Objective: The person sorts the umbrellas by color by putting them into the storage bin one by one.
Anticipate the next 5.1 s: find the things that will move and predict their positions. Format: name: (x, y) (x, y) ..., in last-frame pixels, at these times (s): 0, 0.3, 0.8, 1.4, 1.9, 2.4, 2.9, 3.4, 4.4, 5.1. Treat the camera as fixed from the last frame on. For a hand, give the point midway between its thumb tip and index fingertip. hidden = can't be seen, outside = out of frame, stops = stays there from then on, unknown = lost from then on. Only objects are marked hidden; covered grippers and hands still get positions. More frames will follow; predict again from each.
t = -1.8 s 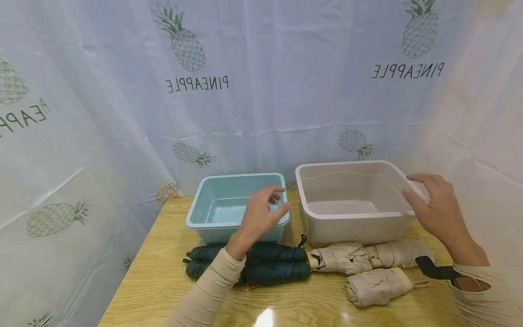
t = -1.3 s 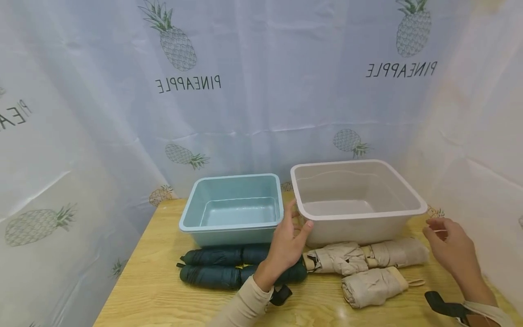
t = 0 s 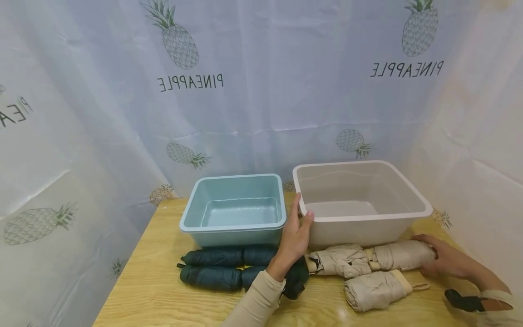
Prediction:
beige folded umbrella: (400, 255) (402, 253) (404, 252) (405, 252) (404, 252) (407, 250) (412, 244) (413, 233) (387, 184) (360, 174)
right hand: (419, 255) (424, 253) (424, 244) (427, 247) (427, 245) (432, 245) (440, 238) (443, 227) (418, 178) (386, 168)

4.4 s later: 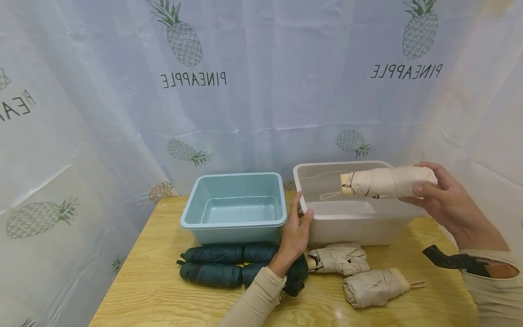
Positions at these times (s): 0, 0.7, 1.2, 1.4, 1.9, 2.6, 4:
beige folded umbrella: (387, 183) (360, 173) (343, 174) (337, 176) (325, 182) (323, 191) (327, 205)
right hand: (417, 178) (386, 168) (362, 165) (354, 165) (337, 171) (333, 180) (361, 196)

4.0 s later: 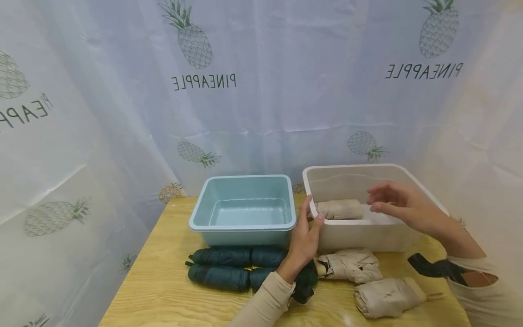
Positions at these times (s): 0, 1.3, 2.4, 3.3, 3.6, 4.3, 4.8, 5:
beige folded umbrella: (389, 297) (389, 297) (390, 298) (389, 295) (385, 294) (375, 292) (375, 293) (377, 284)
right hand: (374, 201) (418, 291) (417, 294) (421, 284) (416, 283) (399, 278) (402, 286) (407, 280)

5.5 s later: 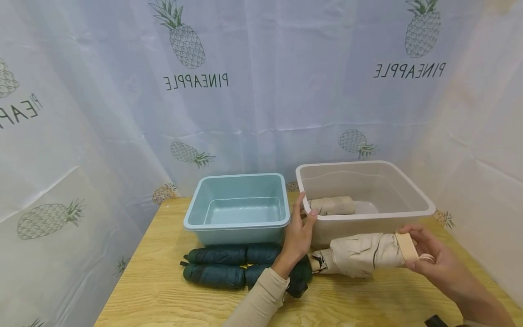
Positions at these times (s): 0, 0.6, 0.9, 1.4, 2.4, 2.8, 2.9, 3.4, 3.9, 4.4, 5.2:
beige folded umbrella: (373, 252) (375, 222) (373, 210) (366, 185) (336, 174) (329, 176) (327, 178) (320, 188) (325, 192) (335, 199) (335, 199)
right hand: (407, 250) (409, 221) (406, 206) (397, 182) (351, 161) (340, 163) (337, 164) (329, 176) (341, 178) (342, 174) (366, 213)

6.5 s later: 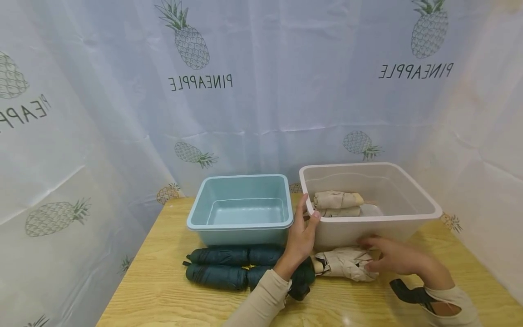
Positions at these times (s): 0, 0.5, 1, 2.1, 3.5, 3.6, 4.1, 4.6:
crumpled beige folded umbrella: (346, 263) (345, 263) (345, 264) (352, 260) (370, 241) (372, 239) (381, 223) (381, 204)
right hand: (363, 260) (362, 267) (360, 269) (367, 257) (392, 238) (394, 235) (407, 219) (409, 201)

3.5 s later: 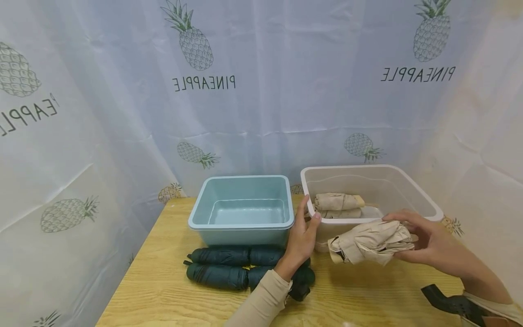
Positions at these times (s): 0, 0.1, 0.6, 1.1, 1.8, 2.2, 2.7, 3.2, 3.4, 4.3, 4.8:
crumpled beige folded umbrella: (371, 243) (373, 240) (382, 224) (382, 205) (369, 177) (361, 167) (351, 168) (341, 175) (336, 177) (335, 188) (337, 192)
right hand: (393, 240) (395, 237) (408, 221) (411, 203) (394, 174) (381, 161) (369, 162) (356, 166) (351, 167) (351, 183) (357, 180)

